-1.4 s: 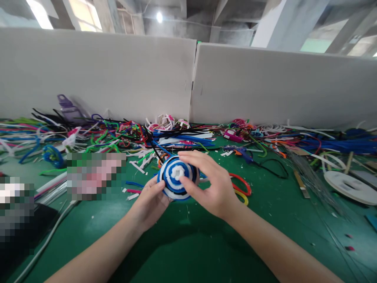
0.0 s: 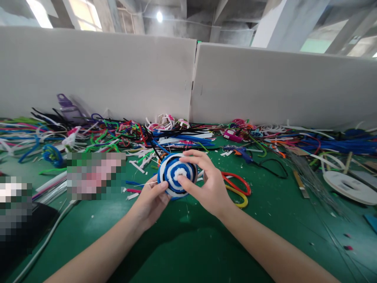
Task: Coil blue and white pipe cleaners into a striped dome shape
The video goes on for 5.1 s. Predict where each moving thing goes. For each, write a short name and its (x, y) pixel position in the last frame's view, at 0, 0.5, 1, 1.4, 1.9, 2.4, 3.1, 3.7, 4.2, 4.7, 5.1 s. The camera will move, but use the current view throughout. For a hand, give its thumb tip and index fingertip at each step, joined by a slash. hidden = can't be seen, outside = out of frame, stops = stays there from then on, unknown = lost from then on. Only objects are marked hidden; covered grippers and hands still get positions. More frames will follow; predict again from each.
blue and white striped pipe cleaner dome: (177, 175) (174, 179) (174, 179) (173, 182) (171, 185) (170, 187) (175, 182) (176, 181) (174, 188) (182, 176) (178, 175)
left hand: (170, 181)/(173, 165) (168, 186)/(173, 165) (165, 185)/(173, 171) (167, 185)/(175, 172) (165, 189)/(175, 170) (164, 191)/(174, 168) (165, 182)/(174, 171) (166, 182)/(173, 175) (165, 187)/(178, 174) (169, 181)/(176, 173) (164, 176)/(167, 171)
right hand: (180, 178)/(180, 162) (178, 182)/(178, 166) (178, 185)/(177, 168) (177, 186)/(177, 171) (176, 188)/(176, 173) (175, 191)/(175, 175) (181, 179)/(178, 167) (182, 178)/(180, 168) (181, 182)/(179, 173) (187, 174)/(187, 164) (198, 157)/(193, 147)

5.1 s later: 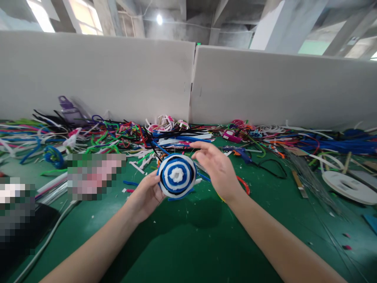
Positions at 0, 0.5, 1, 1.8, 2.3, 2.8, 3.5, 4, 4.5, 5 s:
blue and white striped pipe cleaner dome: (177, 175) (183, 184) (183, 177) (178, 181) (178, 184) (175, 186) (178, 178) (179, 177) (189, 164) (180, 178)
left hand: (163, 176)/(166, 172) (158, 178)/(175, 174) (173, 192)/(179, 179) (169, 199)/(182, 187) (173, 206)/(181, 192) (172, 209)/(182, 187) (163, 178)/(178, 173) (168, 183)/(176, 177) (159, 179)/(165, 173) (165, 182)/(171, 163)
right hand: (196, 157)/(192, 147) (186, 196)/(171, 172) (177, 181)/(179, 160) (181, 174)/(179, 162) (180, 177)/(177, 168) (179, 177)/(178, 173) (167, 205)/(174, 155) (170, 201)/(174, 158) (183, 177)/(185, 149) (177, 187)/(172, 167)

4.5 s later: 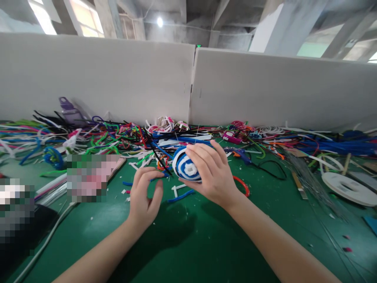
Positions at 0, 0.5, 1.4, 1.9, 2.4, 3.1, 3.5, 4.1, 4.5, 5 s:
blue and white striped pipe cleaner dome: (188, 165) (180, 179) (174, 167) (173, 167) (170, 164) (171, 165) (171, 165) (173, 167) stops
left hand: (159, 180)/(164, 174) (165, 183)/(170, 164) (172, 184)/(158, 156) (170, 180)/(156, 157) (167, 177)/(152, 154) (168, 178)/(156, 155) (167, 178)/(154, 154) (169, 179)/(158, 156) (174, 184)/(160, 155) (173, 184)/(159, 159)
right hand: (183, 178)/(184, 151) (176, 188)/(172, 168) (178, 180)/(187, 150) (180, 180)/(187, 151) (190, 160)/(185, 156) (186, 164)/(184, 161) (187, 166)/(185, 162) (188, 166)/(185, 172) (190, 161)/(189, 167) (191, 165)/(188, 170)

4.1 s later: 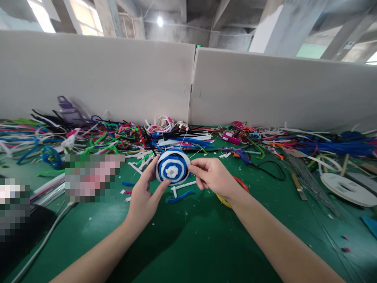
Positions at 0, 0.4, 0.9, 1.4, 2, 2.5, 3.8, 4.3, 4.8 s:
blue and white striped pipe cleaner dome: (173, 167) (177, 166) (175, 168) (176, 170) (174, 174) (174, 173) (176, 171) (175, 175) (174, 174)
left hand: (168, 179)/(158, 156) (173, 184)/(160, 155) (173, 185)/(159, 159) (159, 169)/(160, 157) (160, 169)/(163, 166) (160, 168)/(161, 168) (161, 167)/(166, 166) (164, 171)/(166, 171) (162, 170)/(164, 169)
right hand: (187, 167)/(185, 172) (190, 161)/(189, 167) (190, 165)/(188, 170) (189, 164)/(188, 168) (187, 165)/(185, 170) (186, 164)/(187, 170) (189, 161)/(186, 164) (186, 165)/(184, 164) (186, 164)/(183, 162)

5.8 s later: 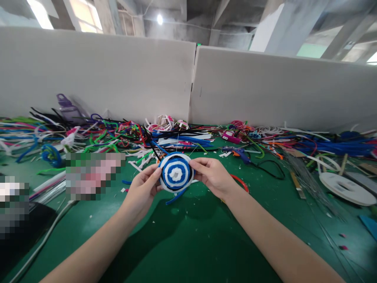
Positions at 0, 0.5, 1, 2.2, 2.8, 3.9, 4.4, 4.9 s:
right hand: (188, 161)/(186, 162) (187, 162)/(185, 167) (187, 164)/(186, 172) (188, 170)/(191, 165) (189, 169)/(191, 159) (190, 169)/(192, 164) (187, 168)/(189, 160) (189, 161)/(201, 160)

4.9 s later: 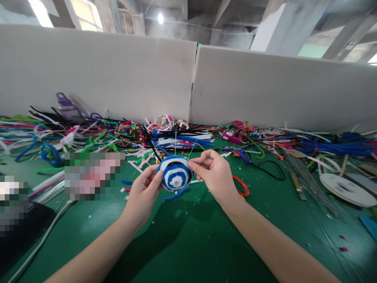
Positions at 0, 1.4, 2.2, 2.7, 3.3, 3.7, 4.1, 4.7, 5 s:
blue and white striped pipe cleaner dome: (175, 174) (169, 165) (173, 166) (175, 163) (175, 164) (179, 173) (177, 178) (176, 177) (174, 173)
left hand: (164, 170)/(166, 167) (155, 168)/(158, 162) (162, 167)/(164, 165) (169, 175)/(169, 165) (170, 177)/(169, 165) (170, 182)/(169, 166) (171, 181)/(172, 168) (169, 178)/(171, 165) (167, 175)/(169, 164)
right hand: (189, 162)/(201, 161) (187, 167)/(180, 168) (186, 169)/(188, 172) (189, 165)/(189, 168) (194, 159)/(195, 159) (178, 193)/(174, 154) (175, 197)/(168, 161) (176, 190)/(169, 163) (172, 199)/(174, 154)

